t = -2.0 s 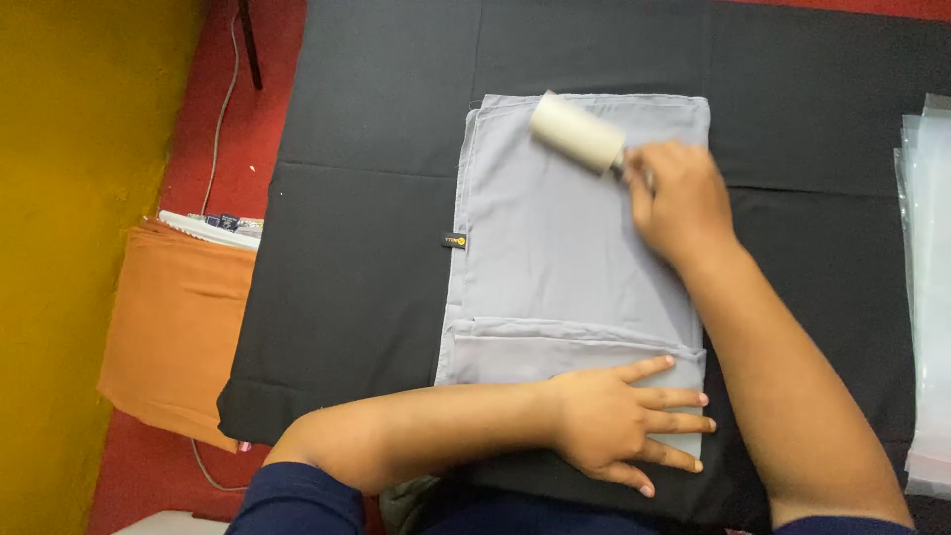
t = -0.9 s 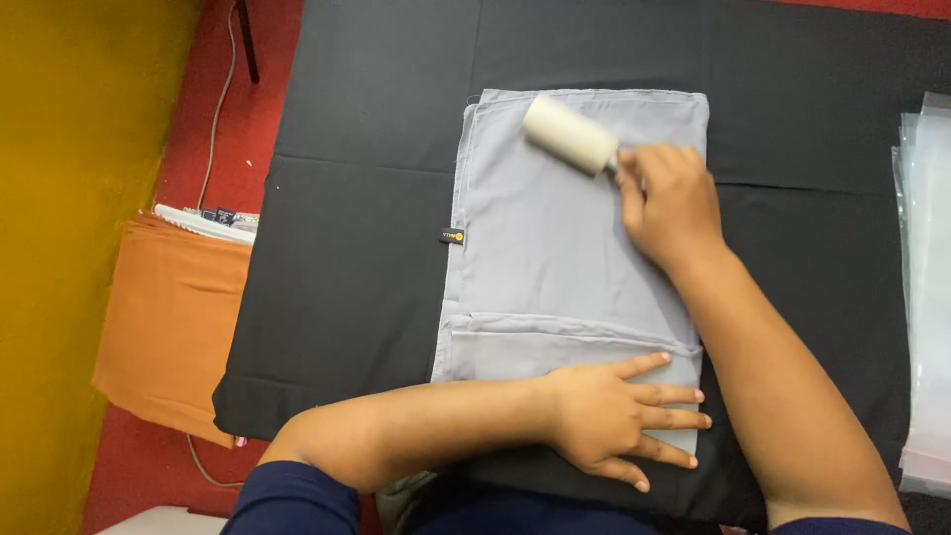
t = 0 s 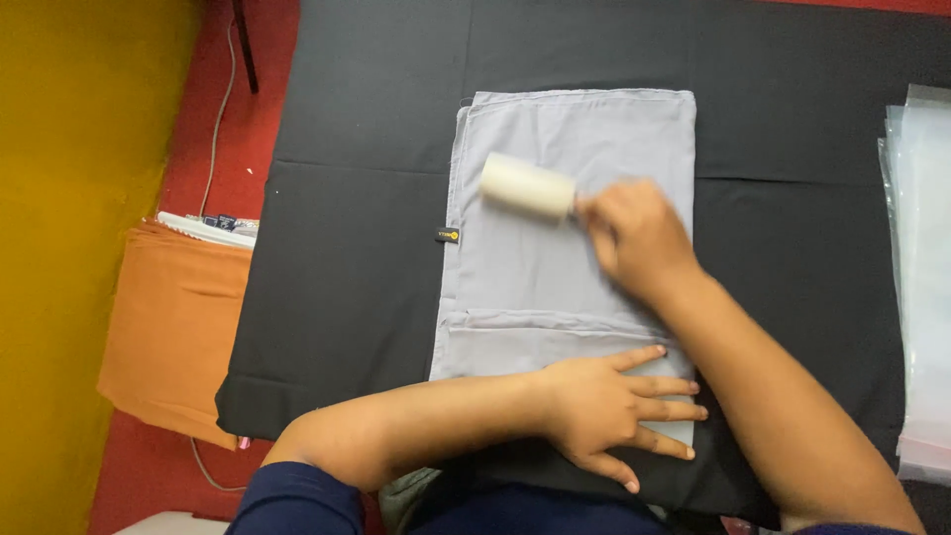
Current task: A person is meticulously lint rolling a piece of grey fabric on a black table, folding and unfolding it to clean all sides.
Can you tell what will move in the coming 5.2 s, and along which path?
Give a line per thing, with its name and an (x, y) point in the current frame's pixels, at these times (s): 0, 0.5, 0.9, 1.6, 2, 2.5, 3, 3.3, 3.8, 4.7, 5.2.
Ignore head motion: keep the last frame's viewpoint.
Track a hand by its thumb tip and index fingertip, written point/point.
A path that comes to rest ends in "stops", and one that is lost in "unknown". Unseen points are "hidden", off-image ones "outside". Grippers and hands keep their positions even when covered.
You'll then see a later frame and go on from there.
white lint roller: (542, 190) (617, 188) (690, 320) (671, 368) (553, 407) (484, 423) (522, 407) (555, 397) (657, 411) (632, 328) (551, 261)
left hand: (634, 489)/(688, 453) (638, 510)/(706, 463) (589, 419)/(571, 392) (536, 397)/(529, 352) (491, 349)/(494, 325) (481, 329)/(485, 321) (481, 328)/(485, 310) (503, 385)/(509, 358) (515, 388)/(518, 340) (583, 453)/(609, 436) (620, 494)/(672, 435)
right hand: (587, 215)/(589, 219) (659, 238)/(660, 215) (698, 399)/(704, 379) (666, 440)/(662, 419) (568, 477)/(560, 458) (532, 483)/(512, 463) (565, 474)/(551, 457) (571, 476)/(562, 459) (635, 475)/(632, 464) (682, 390)/(672, 379) (615, 280)/(603, 283)

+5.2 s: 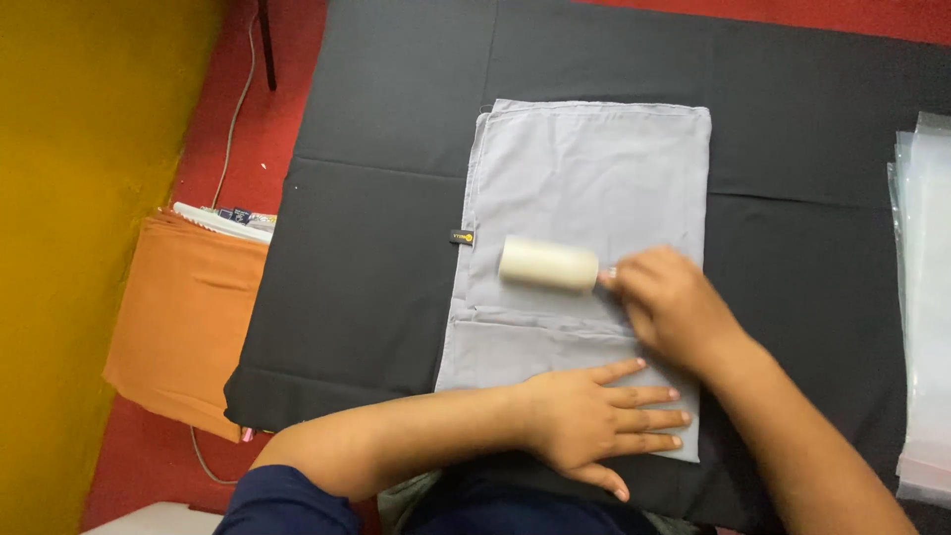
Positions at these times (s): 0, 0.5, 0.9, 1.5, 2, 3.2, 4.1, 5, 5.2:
white lint roller: (563, 266) (565, 184) (516, 271) (516, 246) (520, 210) (566, 108) (795, 259) stops
left hand: (623, 499)/(677, 442) (622, 496)/(674, 440) (623, 492)/(675, 441) (625, 482)/(675, 444) (626, 479)/(674, 441) (626, 493)/(678, 446) (548, 455)/(565, 409) (459, 426)/(463, 433) (446, 433)/(461, 435)
right hand: (625, 286)/(614, 289) (615, 234)/(606, 204) (574, 281)/(554, 274) (568, 268)/(561, 253) (560, 225)/(569, 232) (601, 148)/(597, 131) (661, 439)/(661, 388) (689, 457)/(683, 455) (717, 472)/(701, 475)

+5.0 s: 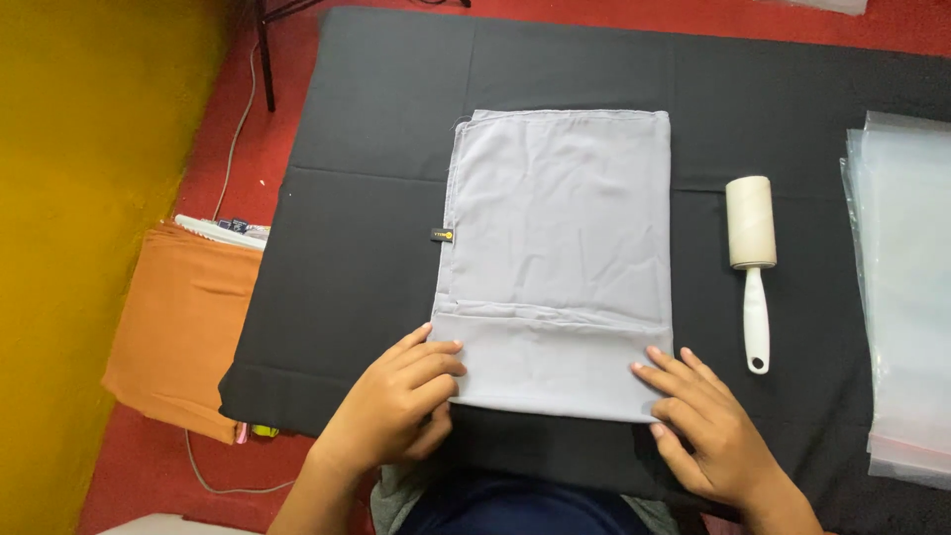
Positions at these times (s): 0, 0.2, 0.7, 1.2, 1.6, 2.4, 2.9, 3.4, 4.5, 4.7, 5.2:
white lint roller: (752, 241) (752, 241) (752, 241) (752, 241) (752, 241) (752, 241) (752, 241) (732, 246) (605, 300) (548, 311) (556, 315)
left hand: (436, 398)/(440, 403) (423, 402)/(437, 402) (444, 293)/(454, 279) (448, 269)/(439, 206) (452, 264)/(453, 218) (520, 306)/(526, 254) (523, 306)/(524, 255) (516, 302)/(512, 248) stops
right hand: (657, 424)/(651, 424) (677, 430)/(664, 437) (680, 293)/(675, 303) (655, 300)/(679, 241) (662, 299)/(688, 241) (524, 315)/(536, 253) (601, 299)/(601, 255) (727, 308)/(745, 284) (598, 366)/(606, 348) (555, 373)/(553, 353) (561, 378)/(559, 358)

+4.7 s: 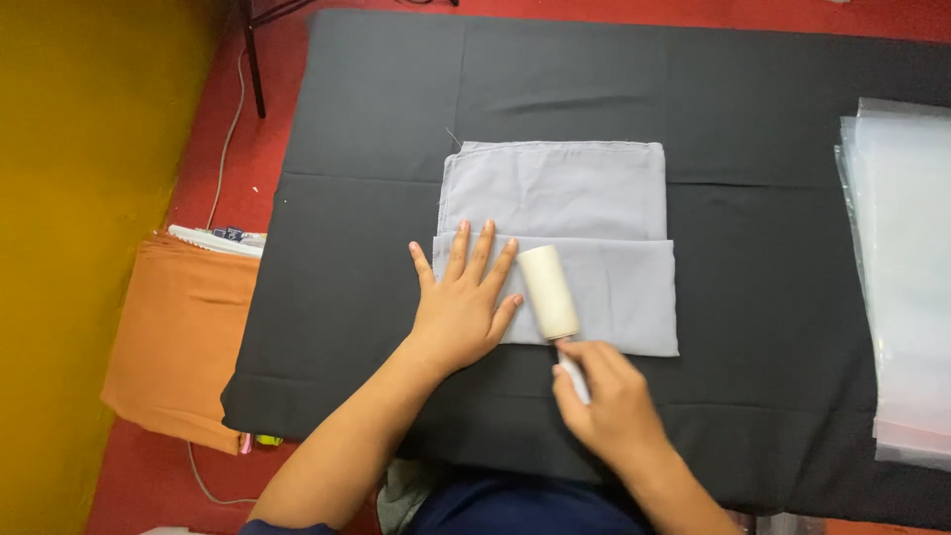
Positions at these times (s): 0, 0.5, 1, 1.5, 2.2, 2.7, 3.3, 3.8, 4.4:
white lint roller: (553, 308) (561, 311) (605, 303) (665, 300) (571, 333) (580, 337) (590, 339) (549, 300) (538, 289)
left hand: (519, 296)/(513, 242) (520, 297)/(514, 242) (519, 298)/(512, 243) (519, 299)/(512, 243) (520, 297)/(513, 242) (523, 298)/(515, 241) (520, 296)/(513, 241) (523, 297)/(514, 241) (446, 233)/(446, 195)
right hand: (562, 370)/(560, 349) (569, 374)/(566, 355) (601, 370)/(606, 356) (648, 364)/(658, 349) (575, 403)/(573, 381) (585, 406)/(583, 385) (604, 405)/(598, 388) (561, 362)/(556, 340) (542, 352)/(542, 328)

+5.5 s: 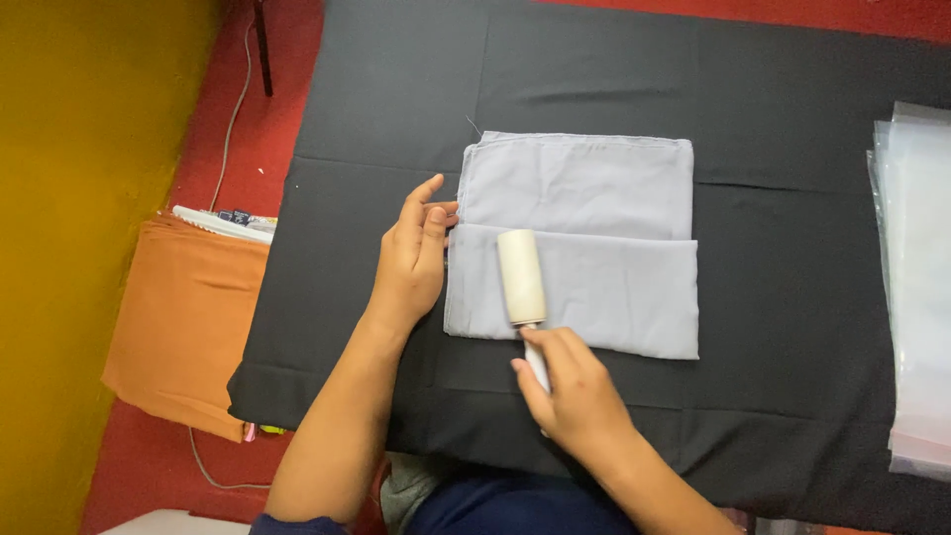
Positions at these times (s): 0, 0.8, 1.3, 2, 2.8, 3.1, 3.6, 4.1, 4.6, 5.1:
white lint roller: (523, 291) (473, 328) (464, 356) (581, 316) (636, 336) (629, 387) (644, 297) (681, 195) (662, 218) (586, 299)
folded grey fabric: (574, 241) (574, 241) (574, 241) (574, 241) (565, 241) (557, 295) stops
left hand: (435, 211)/(441, 180) (412, 201)/(442, 184) (410, 198)/(441, 180) (471, 241)/(465, 204) (478, 338)/(470, 339) (459, 385)/(457, 394) (633, 426)/(665, 396) stops
right hand: (518, 363)/(524, 335) (495, 398)/(489, 370) (506, 418)/(492, 387) (612, 372)/(626, 343) (670, 357)/(671, 352) (665, 420)/(674, 417) (703, 322)/(690, 299) (727, 234)/(723, 210) (710, 248)/(702, 236) (651, 311)/(629, 299)

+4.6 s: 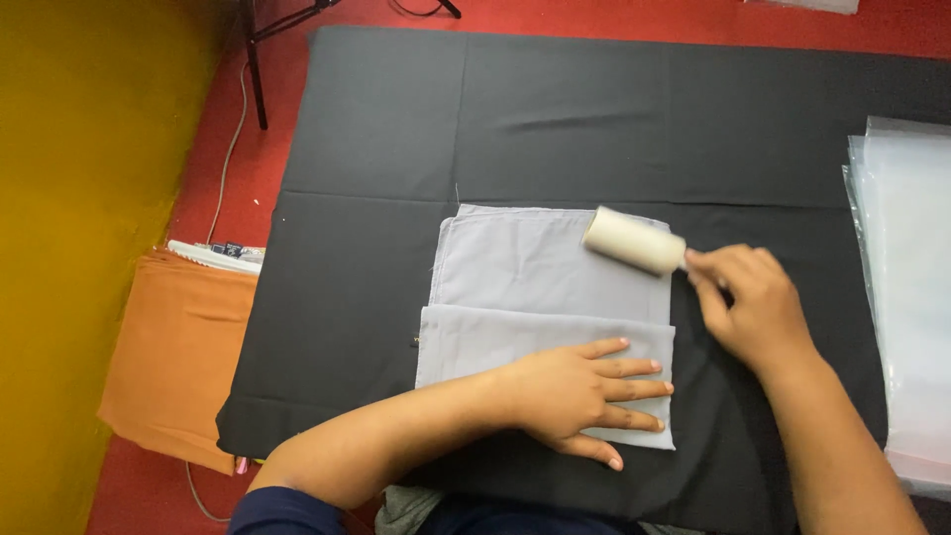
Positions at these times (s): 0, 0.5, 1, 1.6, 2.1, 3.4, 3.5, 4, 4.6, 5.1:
white lint roller: (648, 245) (574, 330) (592, 204) (542, 205) (510, 272) (479, 306) (481, 295) (496, 288) (523, 218) (555, 208)
right hand: (697, 274)/(688, 263) (640, 341)/(617, 329) (640, 238)/(632, 220) (591, 234)/(582, 219) (566, 282)/(556, 277) (542, 303)/(523, 294) (532, 299)/(532, 298) (555, 298)/(543, 291) (571, 245)/(564, 233) (605, 232)/(594, 218)

